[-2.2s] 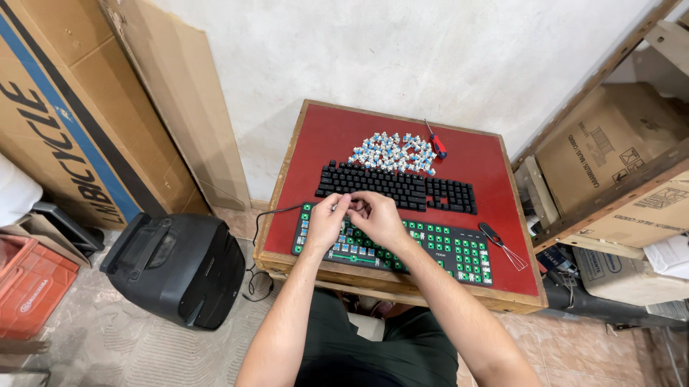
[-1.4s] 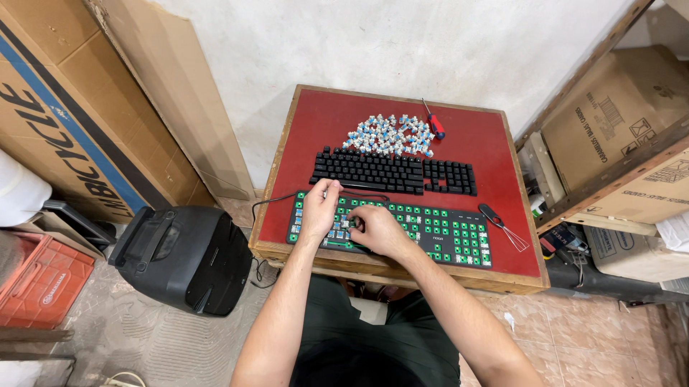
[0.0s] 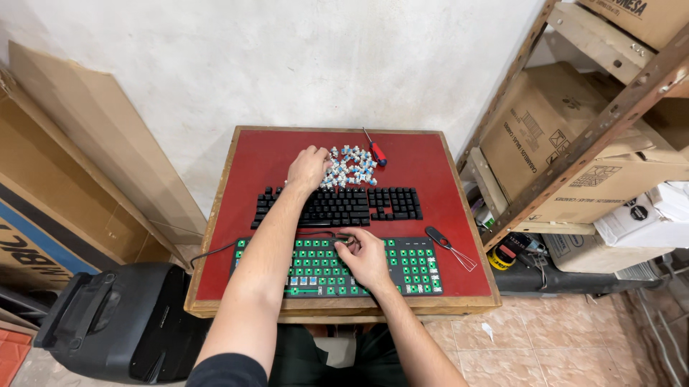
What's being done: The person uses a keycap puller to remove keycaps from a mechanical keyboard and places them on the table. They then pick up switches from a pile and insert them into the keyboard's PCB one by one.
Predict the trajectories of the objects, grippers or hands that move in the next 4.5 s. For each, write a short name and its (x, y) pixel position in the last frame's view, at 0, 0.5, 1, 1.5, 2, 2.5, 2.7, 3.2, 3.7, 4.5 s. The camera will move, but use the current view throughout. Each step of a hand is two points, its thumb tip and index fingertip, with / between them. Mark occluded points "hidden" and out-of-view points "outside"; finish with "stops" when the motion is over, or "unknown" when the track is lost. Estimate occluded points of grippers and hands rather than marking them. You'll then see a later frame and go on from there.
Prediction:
small black switch puller: (348, 240) (345, 239) (342, 245) (323, 280) (324, 270) (319, 245) (320, 272) (313, 283) (317, 251) (305, 283)
blue and white keyboard switch: hidden hidden hidden (319, 284) (315, 271) (305, 247) (301, 244) (292, 236) hidden hidden
blue and white keyboard switch: hidden hidden (310, 285) (310, 285) hidden hidden hidden (310, 286) (310, 251) (283, 252)
left hand: (331, 163)/(327, 160) (321, 171)/(318, 167) (304, 235)/(312, 230) (283, 234)/(304, 230) (286, 233)/(305, 232) (303, 237)/(310, 239) (295, 236)/(304, 236) (290, 240)/(300, 229) (308, 241)/(313, 246) (281, 237)/(292, 236)
right hand: (338, 245)/(340, 231) (338, 244)/(340, 231) (335, 253)/(335, 233) (321, 292)/(316, 277) (323, 281)/(320, 265) (315, 251)/(315, 236) (316, 283)/(312, 266) (310, 293)/(306, 278) (307, 257)/(307, 245) (300, 293)/(296, 278)

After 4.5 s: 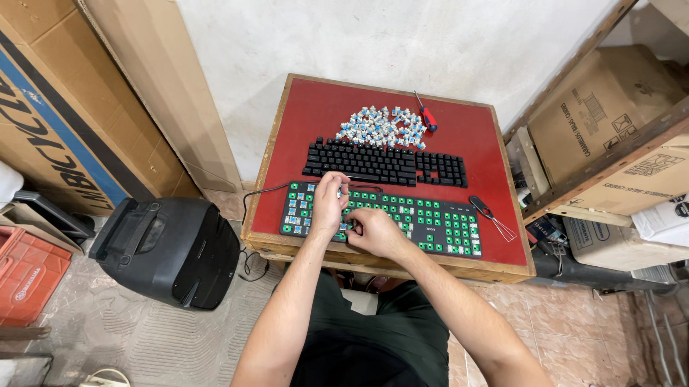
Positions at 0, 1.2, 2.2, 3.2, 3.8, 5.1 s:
small black switch puller: (354, 225) (351, 213) (346, 210) (341, 213) (350, 198) (342, 225)
blue and white keyboard switch: hidden hidden hidden (338, 215) (339, 196) hidden
left hand: (338, 178)/(349, 179) (318, 174)/(326, 180) (318, 171)/(326, 180) (324, 170)/(330, 186) (333, 174)/(336, 181) (327, 173)/(334, 181)
right hand: (349, 234)/(346, 219) (345, 222)/(342, 207) (341, 215)/(339, 203) (337, 222)/(334, 208) (343, 205)/(345, 192) (339, 232)/(337, 219)

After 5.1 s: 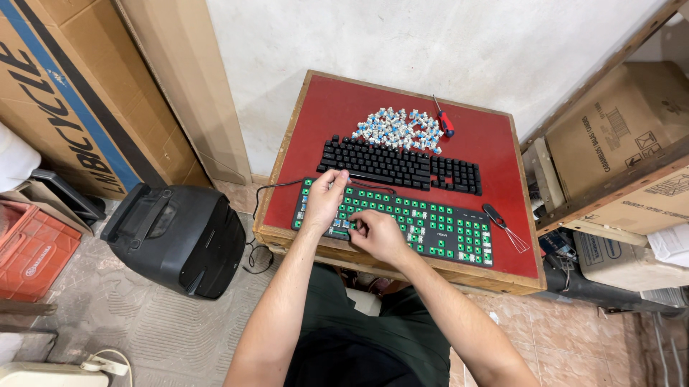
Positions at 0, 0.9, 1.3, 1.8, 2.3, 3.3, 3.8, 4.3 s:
small black switch puller: (355, 225) (400, 193) (429, 188) (435, 189) (434, 190) (426, 193) (347, 183) (339, 181)
left hand: (344, 172)/(350, 180) (347, 173)/(350, 180) (354, 177)/(352, 184) (409, 135)/(398, 130) (413, 121)/(407, 112) (306, 158)/(315, 159) (310, 162)/(317, 164) (310, 161)/(320, 165)
right hand: (351, 231)/(350, 219) (388, 197)/(391, 185) (421, 188)/(424, 181) (425, 186)/(429, 180) (425, 188)/(429, 181) (416, 195)/(421, 184) (341, 192)/(341, 178) (333, 192)/(332, 180)

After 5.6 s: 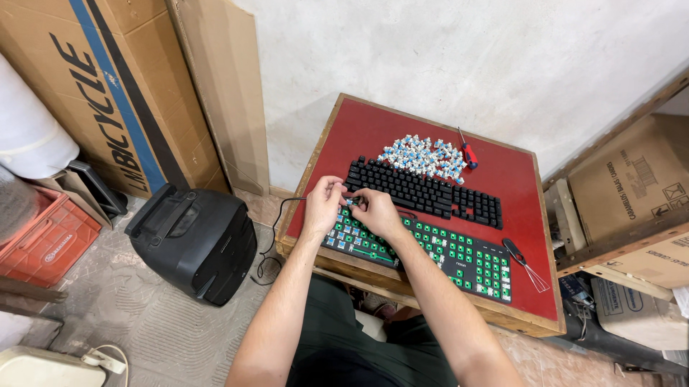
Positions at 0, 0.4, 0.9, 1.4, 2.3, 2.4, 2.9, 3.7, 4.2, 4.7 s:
small black switch puller: (358, 201) (357, 201) (360, 199) (368, 201) (372, 218) (371, 217) (375, 217) (379, 207) (437, 218) (459, 221)
blue and white keyboard switch: hidden hidden hidden hidden (361, 217) (361, 216) (335, 192) hidden hidden hidden
blue and white keyboard switch: hidden hidden hidden hidden hidden hidden (367, 218) (370, 204) (366, 208) hidden
left hand: (337, 184)/(342, 182) (337, 185)/(345, 183) (339, 185)/(346, 183) (356, 192)/(353, 195) (351, 220)/(355, 211) (352, 217)/(354, 208) (336, 180)/(342, 179) (358, 186)/(363, 198) (382, 202)/(377, 210) (449, 176)/(433, 179)
right hand: (351, 210)/(353, 197) (353, 211)/(353, 197) (354, 207)/(355, 196) (364, 209)/(364, 195) (365, 225)/(366, 212) (364, 225)/(366, 212) (363, 224)/(364, 210) (370, 213)/(373, 200) (426, 219)/(431, 209) (447, 219)/(452, 212)

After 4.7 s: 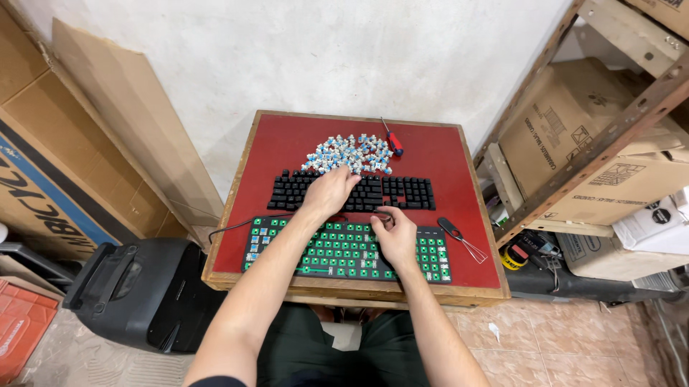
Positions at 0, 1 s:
left hand: (359, 178)/(348, 183) (360, 172)/(357, 166)

